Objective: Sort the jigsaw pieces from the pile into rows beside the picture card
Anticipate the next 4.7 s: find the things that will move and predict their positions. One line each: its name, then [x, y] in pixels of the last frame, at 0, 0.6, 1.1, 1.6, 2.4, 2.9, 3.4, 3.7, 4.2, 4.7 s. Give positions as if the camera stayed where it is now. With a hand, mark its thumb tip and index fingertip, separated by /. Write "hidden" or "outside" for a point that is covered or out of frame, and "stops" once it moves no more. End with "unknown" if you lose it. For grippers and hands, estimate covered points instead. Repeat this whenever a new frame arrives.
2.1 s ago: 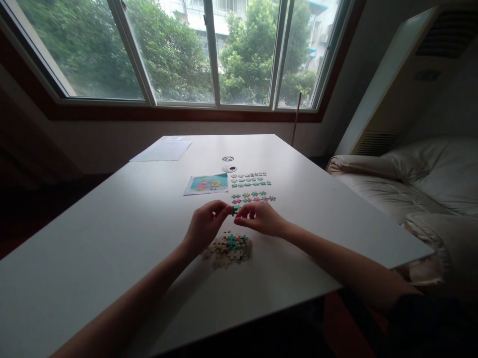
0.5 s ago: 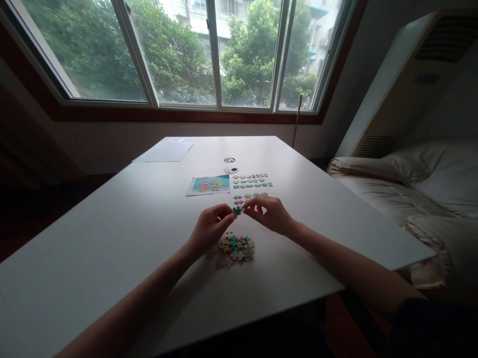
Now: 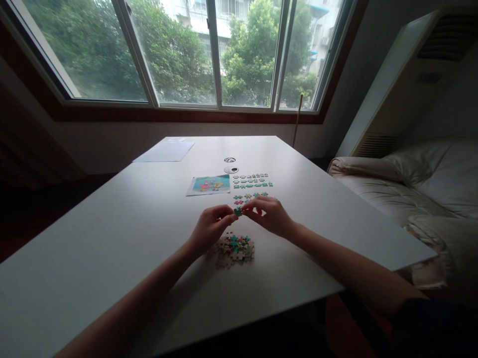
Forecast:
teal jigsaw piece: [238, 212] [249, 199] [251, 197] [271, 179] [268, 179] stops
left hand: [237, 217]/[235, 222] [235, 213]/[235, 218] [231, 213]/[231, 217] [231, 213]/[230, 218] [231, 214]/[230, 219] [231, 214]/[230, 218] [231, 214]/[230, 219] [232, 214]/[230, 219] [228, 212]/[227, 217] [222, 210]/[223, 215]
right hand: [245, 213]/[243, 211] [257, 200]/[254, 199] [258, 198]/[257, 197] [274, 180]/[274, 180] [270, 180]/[270, 179] [269, 180]/[270, 179] [270, 179]/[271, 178] [263, 179]/[262, 178] [240, 244]/[236, 238] [243, 242]/[239, 236]

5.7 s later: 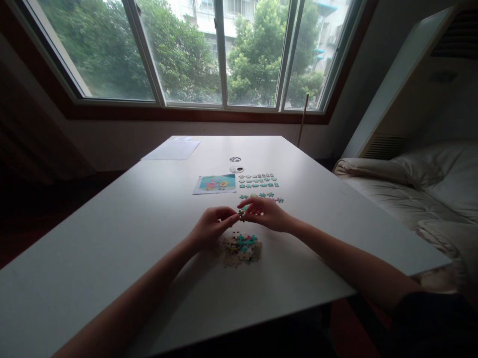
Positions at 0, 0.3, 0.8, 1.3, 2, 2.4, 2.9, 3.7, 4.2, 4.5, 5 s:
multicolored jigsaw piece: [241, 215] [241, 214] [240, 214] [240, 213] [240, 213] [250, 203] [271, 193] [279, 194] stops
right hand: [243, 219]/[239, 210] [244, 217]/[239, 211] [249, 214]/[248, 215] [249, 215]/[248, 215] [248, 215]/[247, 215] [256, 207]/[256, 208] [278, 194]/[278, 194] [283, 193]/[281, 193] [283, 194]/[281, 194] [280, 193]/[278, 193] [273, 199]/[272, 200]

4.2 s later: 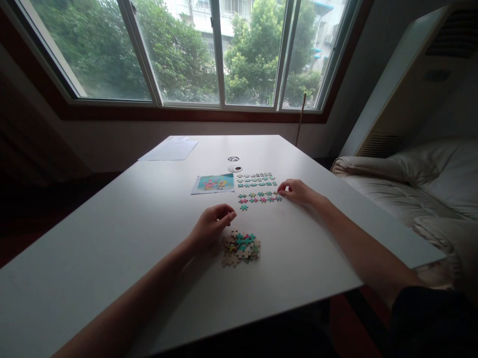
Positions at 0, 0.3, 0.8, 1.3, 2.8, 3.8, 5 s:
teal jigsaw piece: hidden hidden hidden hidden [239, 213] [253, 190] [286, 198]
right hand: [281, 193]/[279, 193] [278, 192]/[276, 192] [271, 198]/[270, 199] [254, 225]/[253, 223] [245, 215]/[243, 213] [260, 193]/[259, 192] [287, 200]/[287, 198]

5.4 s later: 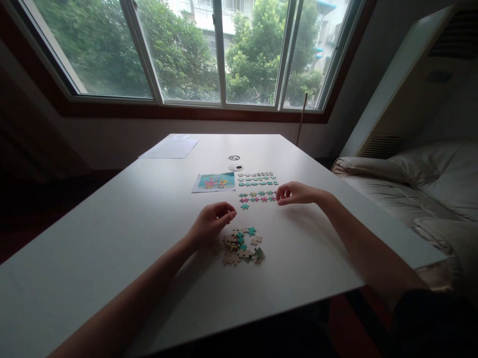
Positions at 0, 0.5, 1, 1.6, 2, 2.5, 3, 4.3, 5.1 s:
light green jigsaw piece: [259, 255] [257, 254] [263, 225] [263, 220] [263, 221] [263, 221] [252, 217] [243, 211] [243, 216]
right hand: [279, 205]/[278, 203] [262, 259]/[256, 246] [265, 228]/[267, 223] [264, 222]/[266, 221] [264, 221]/[266, 221] [264, 215]/[265, 217] [256, 219]/[254, 215] [250, 213]/[250, 209] [247, 217]/[246, 214]

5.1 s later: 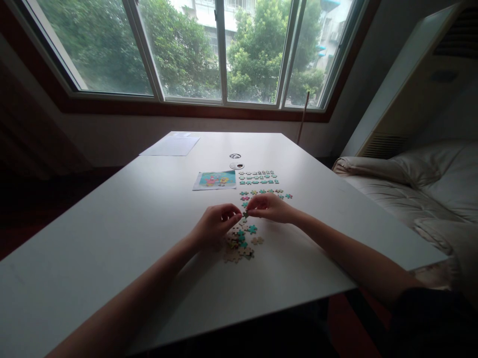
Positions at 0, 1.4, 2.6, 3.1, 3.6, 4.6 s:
light green jigsaw piece: [245, 214] [242, 214] [252, 196] [265, 174] [277, 173] [274, 171]
right hand: [248, 215]/[247, 213] [248, 218]/[247, 216] [258, 200]/[256, 200] [269, 178]/[269, 177] [280, 174]/[280, 173] [270, 169]/[269, 170]

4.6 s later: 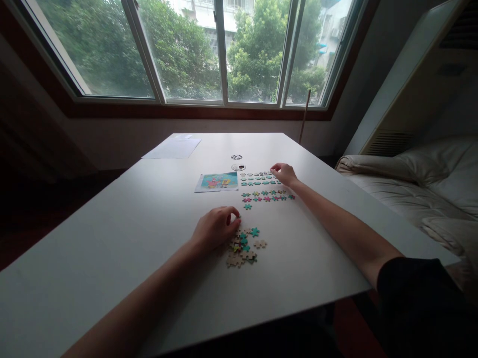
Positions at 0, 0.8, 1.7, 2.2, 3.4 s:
left hand: [238, 220]/[239, 219] [240, 221]/[239, 217] [239, 219]/[238, 217] [236, 219]/[235, 218] [243, 212]/[245, 210]
right hand: [271, 170]/[271, 171] [256, 216]/[254, 217] [255, 223]/[252, 225] [254, 222]/[251, 223] [252, 220]/[251, 219]

